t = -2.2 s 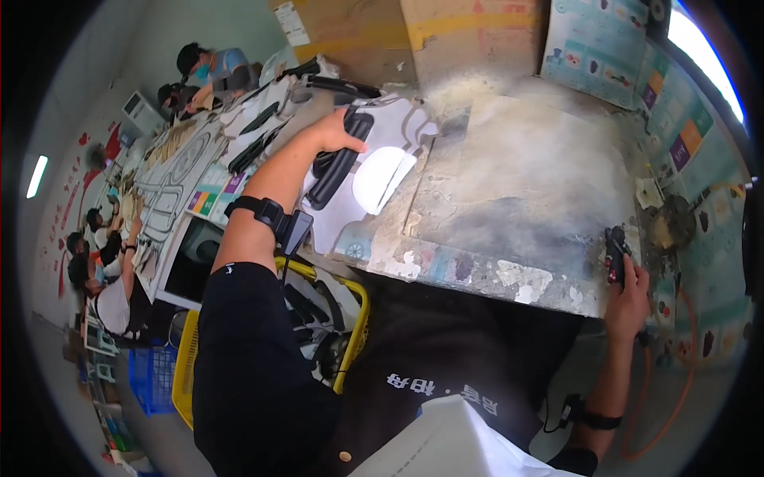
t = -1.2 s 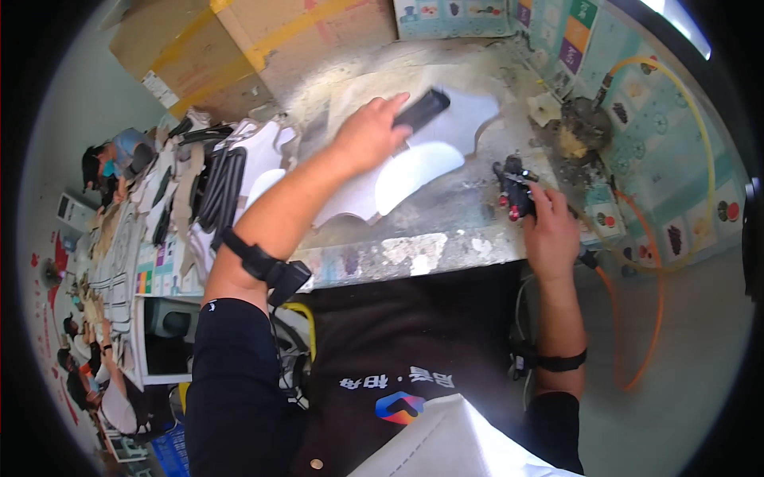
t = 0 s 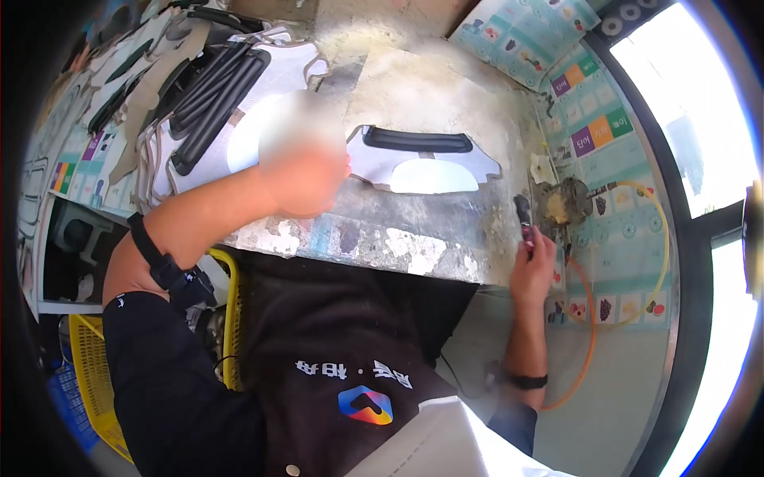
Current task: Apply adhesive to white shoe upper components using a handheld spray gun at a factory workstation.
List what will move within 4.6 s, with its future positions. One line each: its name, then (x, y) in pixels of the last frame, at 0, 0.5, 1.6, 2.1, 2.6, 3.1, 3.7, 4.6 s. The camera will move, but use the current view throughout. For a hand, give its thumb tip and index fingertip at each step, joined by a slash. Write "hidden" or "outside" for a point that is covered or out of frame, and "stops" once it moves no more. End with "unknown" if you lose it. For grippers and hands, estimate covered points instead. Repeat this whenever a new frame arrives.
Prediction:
black spray gun with red knobs: (524, 221) (457, 175) (410, 160) (417, 156) (450, 157) (496, 165) (543, 179) (527, 160)
left hand: (326, 191)/(343, 169) (247, 92)/(258, 94) (198, 79)/(214, 80) (200, 79)/(215, 80) (201, 80)/(216, 83) stops
right hand: (526, 245)/(537, 228) (461, 212)/(448, 203) (416, 195)/(417, 206) (419, 193)/(417, 207) (448, 190)/(446, 209) (490, 193)/(486, 206) (534, 197)/(529, 204) (519, 171)/(514, 180)

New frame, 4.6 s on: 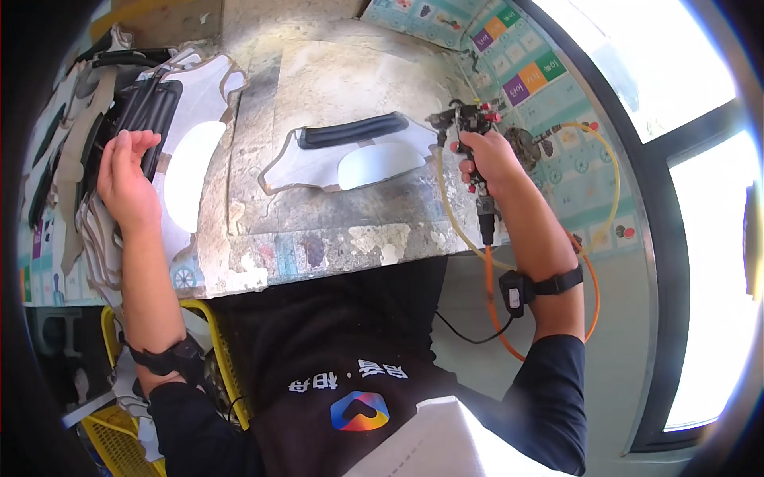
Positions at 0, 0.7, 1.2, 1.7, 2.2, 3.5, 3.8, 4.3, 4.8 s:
black spray gun with red knobs: (468, 123) (470, 133) (450, 143) (406, 156) (449, 163) (460, 158) (482, 140) (424, 157) (363, 150)
right hand: (462, 135)/(459, 145) (469, 155)/(469, 166) (451, 169)/(452, 184) (413, 190)/(413, 208) (451, 196)/(448, 209) (462, 186)/(463, 199) (475, 159)/(472, 169) (429, 184)/(426, 198) (374, 186)/(376, 202)

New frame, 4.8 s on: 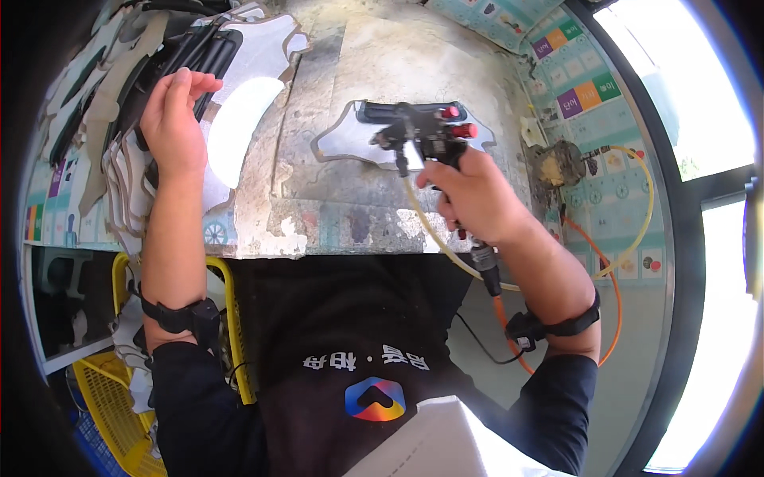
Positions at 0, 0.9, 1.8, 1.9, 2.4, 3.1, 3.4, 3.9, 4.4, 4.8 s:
black spray gun with red knobs: (427, 134) (521, 211) (563, 222) (566, 226) (527, 247) (492, 205) (520, 201) (510, 179) (507, 182) (504, 186)
white shoe upper with black collar: (384, 134) (411, 130) (459, 106) (461, 107) (401, 170) (368, 153) (369, 151) (348, 187) hidden hidden
left hand: (181, 76)/(198, 76) (412, 106)/(400, 97) (407, 92)/(407, 90) (408, 91)/(408, 89) (387, 139)/(399, 131) (356, 123)/(375, 109) (358, 124)/(377, 109) (307, 168)/(313, 151) (61, 163)/(63, 155) (193, 138)/(179, 111)
right hand: (433, 171)/(431, 188) (510, 236)/(526, 228) (553, 241)/(549, 225) (554, 245)/(552, 228) (520, 270)/(513, 247) (483, 235)/(470, 231) (508, 220)/(495, 220) (510, 205)/(520, 179) (512, 205)/(523, 180) (511, 212)/(520, 184)

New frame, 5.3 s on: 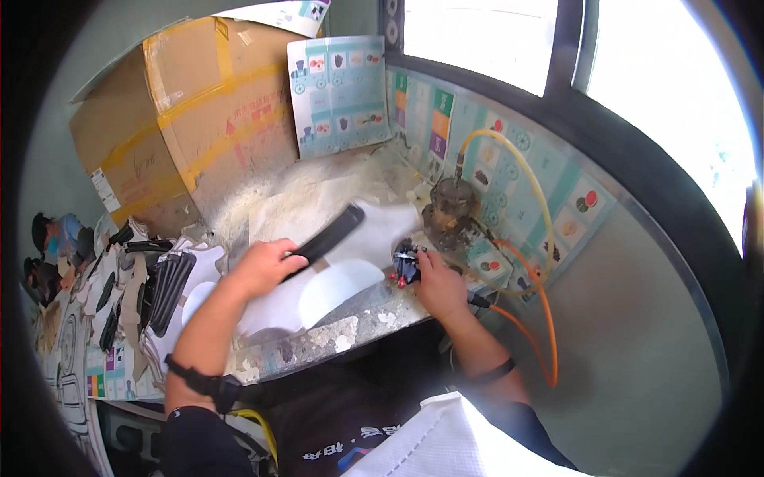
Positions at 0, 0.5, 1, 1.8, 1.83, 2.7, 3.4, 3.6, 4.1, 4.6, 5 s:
black spray gun with red knobs: (406, 262) (423, 249) (329, 257) (297, 280) (295, 279) (398, 249) (460, 227) (421, 253) (319, 281) (330, 264) (359, 235)
white shoe upper with black collar: (331, 268) (345, 271) (345, 271) (345, 271) (345, 271) (345, 271) (331, 260) (329, 280) (322, 284) stops
left hand: (296, 272)/(294, 253) (304, 355)/(292, 322) (221, 353)/(230, 357) (217, 357)/(227, 363) (217, 357)/(227, 363) (277, 296)/(282, 289) (312, 248)/(308, 254) (311, 271)/(307, 267) (192, 277)/(196, 276) (192, 275)/(200, 273) (195, 276)/(204, 274)
right hand: (421, 281)/(422, 255) (431, 266)/(431, 245) (340, 281)/(336, 287) (308, 295)/(318, 308) (306, 295)/(316, 309) (408, 270)/(401, 271) (470, 249)/(460, 248) (433, 267)/(425, 271) (337, 298)/(334, 305) (344, 280)/(347, 292) (370, 252)/(375, 263)

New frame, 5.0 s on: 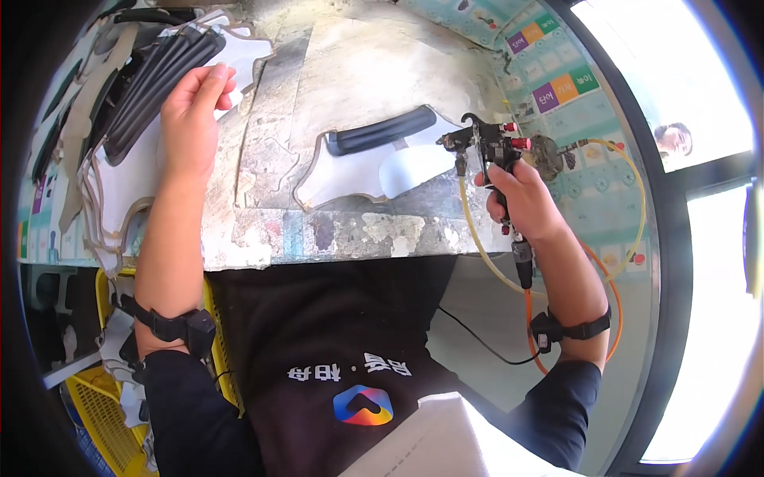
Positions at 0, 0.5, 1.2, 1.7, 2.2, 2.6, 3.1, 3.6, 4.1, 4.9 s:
black spray gun with red knobs: (489, 142) (517, 138) (504, 120) (525, 140) (512, 141) (475, 157) (491, 169) (465, 207) (514, 176) (493, 150)
right hand: (493, 168)/(485, 179) (513, 148)/(508, 158) (494, 131)/(491, 139) (515, 150)/(514, 160) (508, 161)/(506, 172) (478, 192)/(476, 200) (493, 195)/(487, 207) (473, 241)/(465, 248) (508, 225)/(503, 215) (491, 174)/(491, 182)

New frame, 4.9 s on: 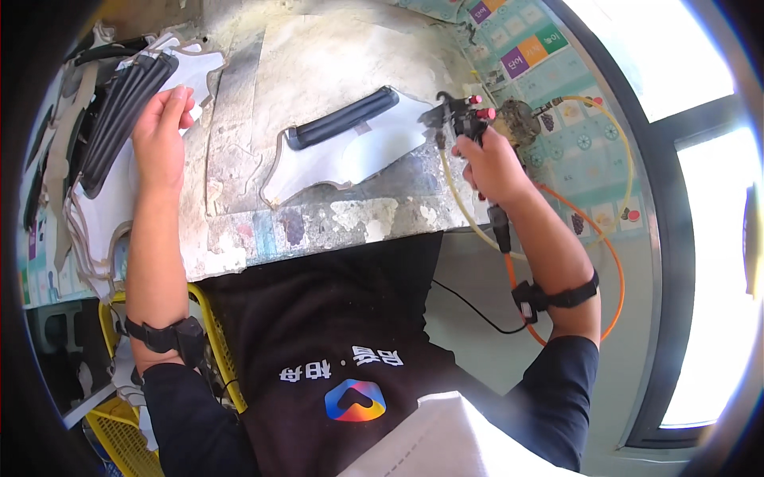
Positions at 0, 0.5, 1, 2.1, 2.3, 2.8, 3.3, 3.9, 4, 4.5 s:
black spray gun with red knobs: (460, 120) (439, 132) (485, 152) (462, 161) (490, 178) (432, 190) (464, 170) (446, 140) stops
white shoe upper with black collar: (351, 142) (351, 142) (351, 142) (342, 152) (318, 165) (308, 158) (294, 154) (234, 144) (214, 165) hidden
left hand: (181, 90)/(190, 90) (184, 89)/(193, 90) (230, 104)/(236, 99) (309, 118)/(315, 108) (287, 138)/(297, 123) (286, 131)/(306, 112) (279, 130)/(299, 110) (185, 164)/(189, 145) (178, 178)/(182, 162) unknown
right hand: (461, 145)/(463, 153) (446, 167)/(444, 173) (486, 180)/(486, 160) (461, 196)/(472, 181) (476, 206)/(478, 192) (425, 219)/(413, 223) (452, 203)/(445, 189) (454, 160)/(463, 147) stops

